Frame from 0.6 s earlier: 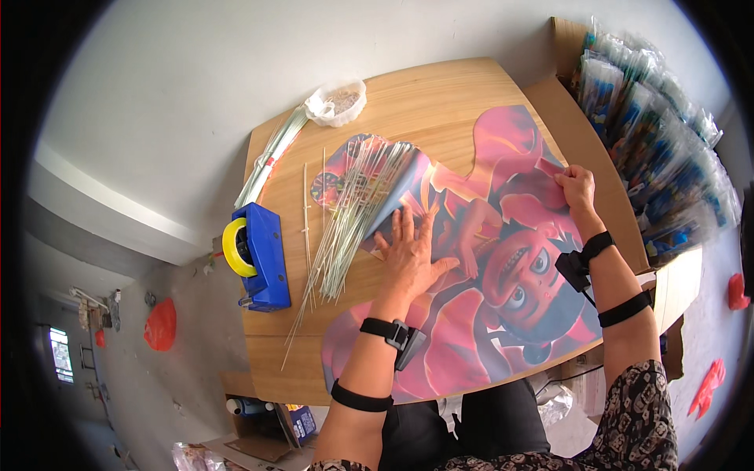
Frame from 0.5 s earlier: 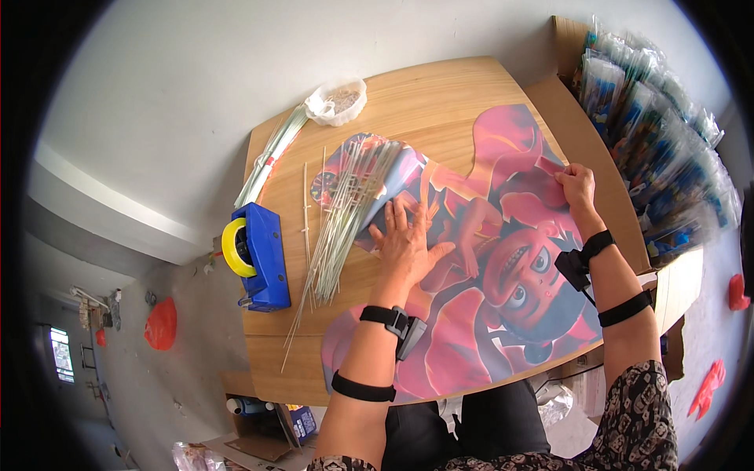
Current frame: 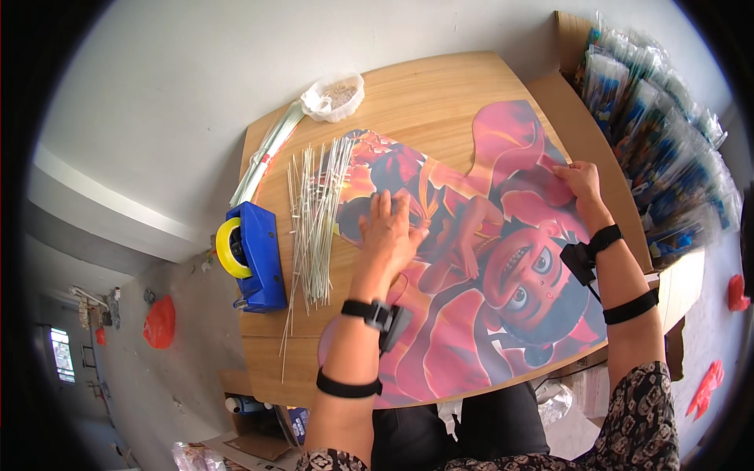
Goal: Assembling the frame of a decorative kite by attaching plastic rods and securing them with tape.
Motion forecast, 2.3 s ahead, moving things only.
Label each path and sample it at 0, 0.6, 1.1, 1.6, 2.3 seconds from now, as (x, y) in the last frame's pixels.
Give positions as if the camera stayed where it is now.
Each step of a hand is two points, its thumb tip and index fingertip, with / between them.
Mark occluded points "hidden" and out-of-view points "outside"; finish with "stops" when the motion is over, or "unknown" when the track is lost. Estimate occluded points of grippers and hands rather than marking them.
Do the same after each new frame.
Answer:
left hand: (423, 235)/(404, 194) (399, 307)/(383, 271) (424, 333)/(413, 293) (337, 354)/(317, 346) (318, 334)/(314, 334)
right hand: (555, 170)/(563, 176) (556, 174)/(574, 161) (503, 353)/(508, 312) (577, 318)/(604, 289) (557, 314)/(574, 283)

